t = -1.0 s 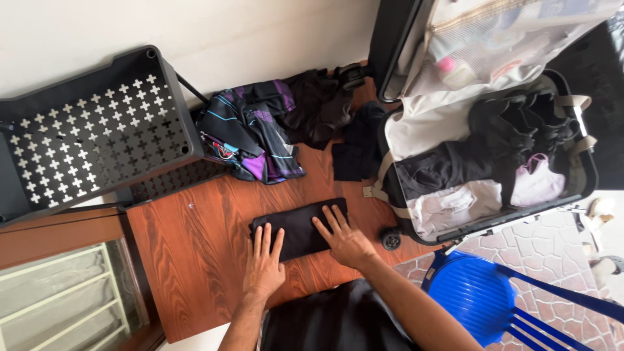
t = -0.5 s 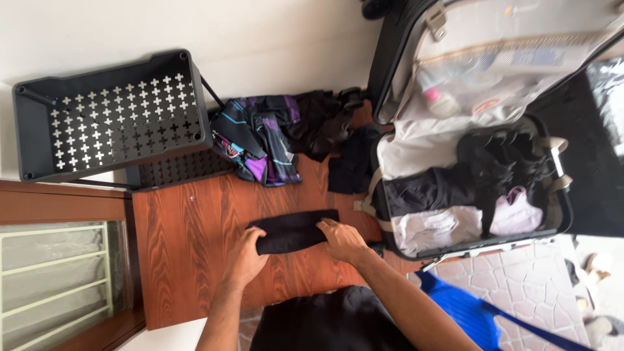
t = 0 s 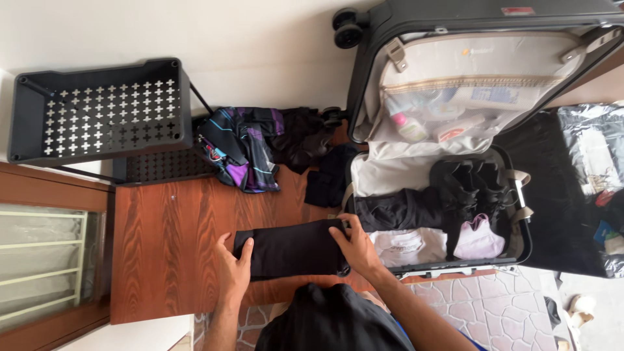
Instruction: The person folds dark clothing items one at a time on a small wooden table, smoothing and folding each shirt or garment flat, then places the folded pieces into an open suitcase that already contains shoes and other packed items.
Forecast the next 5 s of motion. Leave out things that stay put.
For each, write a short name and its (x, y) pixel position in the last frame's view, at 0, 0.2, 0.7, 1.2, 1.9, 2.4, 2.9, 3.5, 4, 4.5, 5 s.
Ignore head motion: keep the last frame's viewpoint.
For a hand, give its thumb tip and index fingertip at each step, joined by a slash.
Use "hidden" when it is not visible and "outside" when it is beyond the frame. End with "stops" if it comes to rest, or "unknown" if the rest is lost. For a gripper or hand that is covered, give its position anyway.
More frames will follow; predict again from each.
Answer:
folded black garment: (292, 250) (320, 243) (394, 227) (416, 234) (409, 235) (404, 235) (400, 236) (403, 234) (413, 237) stops
left hand: (250, 240)/(229, 234) (280, 235)/(262, 230) (370, 231)/(348, 192) (392, 238)/(384, 206) (380, 236)/(385, 207) (398, 243)/(390, 223) (380, 245)/(387, 219) (396, 250)/(398, 222) (333, 229)/(330, 210) (279, 248)/(273, 229) (294, 211)/(299, 182)
right hand: (332, 230)/(340, 216) (367, 220)/(377, 210) (437, 216)/(443, 199) (454, 225)/(463, 200) (445, 225)/(457, 201) (425, 247)/(435, 230) (418, 250)/(430, 229) (423, 238)/(427, 230) (377, 221)/(376, 205) (349, 223)/(353, 195) (347, 222)/(353, 194)

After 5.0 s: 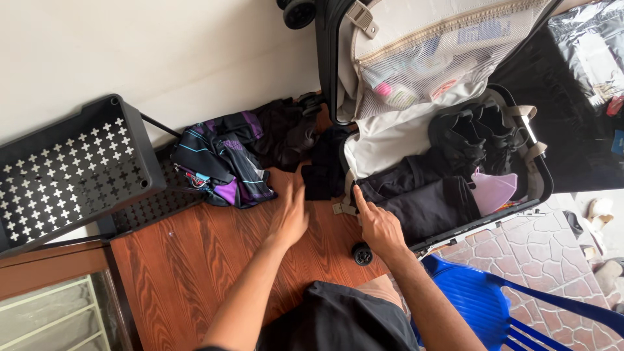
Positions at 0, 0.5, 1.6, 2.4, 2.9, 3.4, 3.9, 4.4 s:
long dark navy sock: (321, 179) (324, 176) (307, 240) (348, 286) (319, 277) (274, 283) (248, 273) (244, 286)
left hand: (302, 217)/(299, 186) (315, 203)/(328, 174) (303, 282)/(289, 280) (351, 298)/(339, 293) (288, 318)/(275, 306) outside/(253, 334) (184, 350)/(186, 340) (155, 320)/(154, 317)
right hand: (361, 215)/(358, 186) (362, 215)/(360, 186) (359, 218)/(358, 184) (362, 303)/(333, 268) (338, 256)/(333, 247) (301, 238)/(294, 218) (283, 240)/(285, 238) (286, 263)/(295, 261)

